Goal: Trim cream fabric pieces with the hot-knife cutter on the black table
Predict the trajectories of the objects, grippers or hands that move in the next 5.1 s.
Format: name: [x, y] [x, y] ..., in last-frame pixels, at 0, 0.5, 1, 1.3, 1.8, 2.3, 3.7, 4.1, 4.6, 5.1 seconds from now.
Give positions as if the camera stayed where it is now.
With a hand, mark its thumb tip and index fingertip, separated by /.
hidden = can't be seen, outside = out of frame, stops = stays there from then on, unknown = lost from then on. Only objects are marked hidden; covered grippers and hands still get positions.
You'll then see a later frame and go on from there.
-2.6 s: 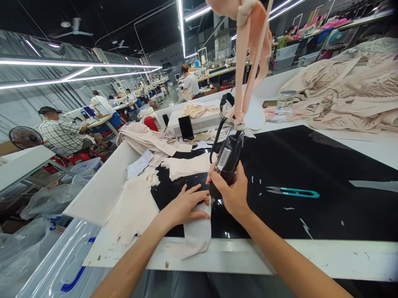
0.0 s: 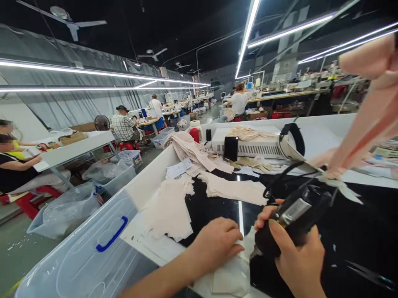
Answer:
black hot-knife cutter: [295, 217] [322, 221] [330, 233] [353, 256] [347, 253] [301, 199] [289, 204] [304, 208] [299, 209] [291, 212]
cream fabric piece: [235, 269] [244, 265] [243, 264] [243, 267] [240, 268] [238, 265] stops
left hand: [244, 253]/[238, 243] [230, 262]/[237, 269] [235, 237]/[247, 239] [238, 242]/[247, 245] [237, 247]/[242, 248] [235, 245]/[241, 244] [234, 244]/[241, 243] [237, 247]/[242, 245] [239, 259]/[242, 259] [238, 260]/[244, 260]
right hand: [264, 215]/[276, 207] [281, 217]/[297, 208] [286, 227]/[300, 216] [301, 248]/[313, 232] [300, 245]/[315, 229] [268, 198]/[283, 191] [257, 203]/[270, 197] [267, 205]/[282, 197] [262, 208]/[279, 200] [257, 209]/[272, 202]

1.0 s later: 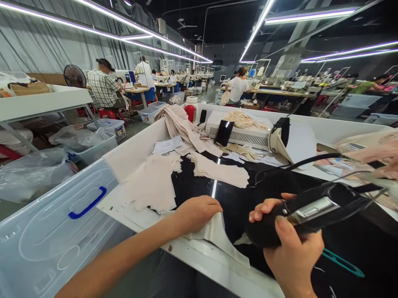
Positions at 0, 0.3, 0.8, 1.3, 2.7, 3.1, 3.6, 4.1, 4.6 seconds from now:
black hot-knife cutter: [306, 215] [327, 237] [328, 239] [289, 187] [274, 190] [288, 194] [280, 194] [273, 196] [279, 202]
left hand: [212, 211]/[222, 213] [213, 215]/[220, 218] [212, 219]/[216, 220] [212, 218]/[217, 217] [211, 217]/[217, 216] [214, 220]/[218, 218] [214, 229]/[216, 229] stops
right hand: [269, 208]/[281, 199] [282, 227]/[290, 213] [283, 225]/[293, 210] [257, 181]/[271, 176] [244, 185]/[257, 181] [255, 187]/[269, 182] [249, 190]/[265, 184] [244, 191]/[258, 185] [248, 197]/[263, 192]

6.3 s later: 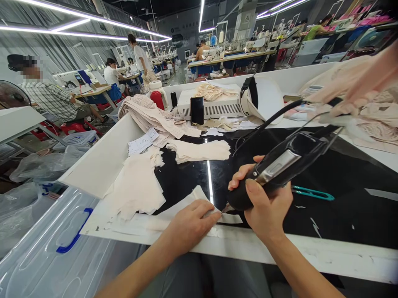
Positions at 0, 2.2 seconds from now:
black hot-knife cutter: [279, 168] [340, 120]
cream fabric piece: [194, 206] [201, 186]
left hand: [213, 217]/[219, 216] [201, 155]/[206, 148]

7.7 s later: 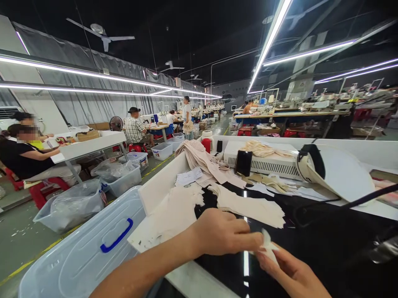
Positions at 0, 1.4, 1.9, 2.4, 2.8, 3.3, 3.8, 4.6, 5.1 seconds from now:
black hot-knife cutter: [382, 236] [382, 236] [382, 236] [395, 255] outside outside outside [394, 286] [395, 285]
cream fabric piece: [267, 247] [253, 262] [247, 262] [247, 263] [244, 256] [242, 255] [240, 253] stops
left hand: [259, 246]/[255, 245] outside/[260, 286] outside/[266, 287] outside/[266, 290] outside/[273, 296] outside outside [280, 297]/outside [276, 290]/outside

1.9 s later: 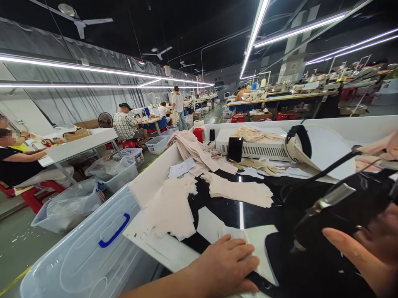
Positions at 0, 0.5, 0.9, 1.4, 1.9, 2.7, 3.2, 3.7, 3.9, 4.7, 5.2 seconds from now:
black hot-knife cutter: [336, 207] [357, 223] [374, 235] [378, 255] [376, 250] [364, 250] [365, 249] [371, 250] [370, 250] stops
cream fabric piece: [239, 242] [239, 243] [235, 237] stops
left hand: outside/[256, 261] outside/[256, 263] [260, 280]/[262, 269] [269, 278]/[264, 283] [270, 281]/[265, 280] [267, 269]/[268, 276] [264, 263]/[266, 271] [262, 273]/[268, 275] [265, 285]/[270, 276] stops

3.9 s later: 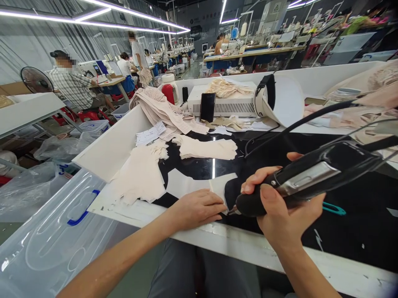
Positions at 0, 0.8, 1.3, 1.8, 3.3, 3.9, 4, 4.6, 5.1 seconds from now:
black hot-knife cutter: [305, 178] [304, 178] [304, 178] [310, 177] [291, 178] [297, 166] [305, 162] [314, 145] [301, 144]
cream fabric piece: [201, 186] [201, 188] [201, 188] [200, 188] [203, 189] [205, 198] [205, 198] [191, 196] [190, 195]
left hand: [223, 217]/[227, 210] [223, 216]/[227, 209] [223, 216]/[226, 210] [223, 215]/[225, 209] [224, 215]/[226, 207] [220, 225]/[221, 221] [219, 220]/[222, 216] [230, 200]/[235, 197] [231, 203]/[235, 195]
right hand: [255, 180]/[288, 157] [257, 178]/[290, 156] [257, 178]/[291, 156] [258, 175]/[295, 152] [245, 175]/[277, 157] [253, 167]/[286, 162] [257, 162]/[293, 160] [265, 150]/[294, 147] [258, 151]/[282, 147]

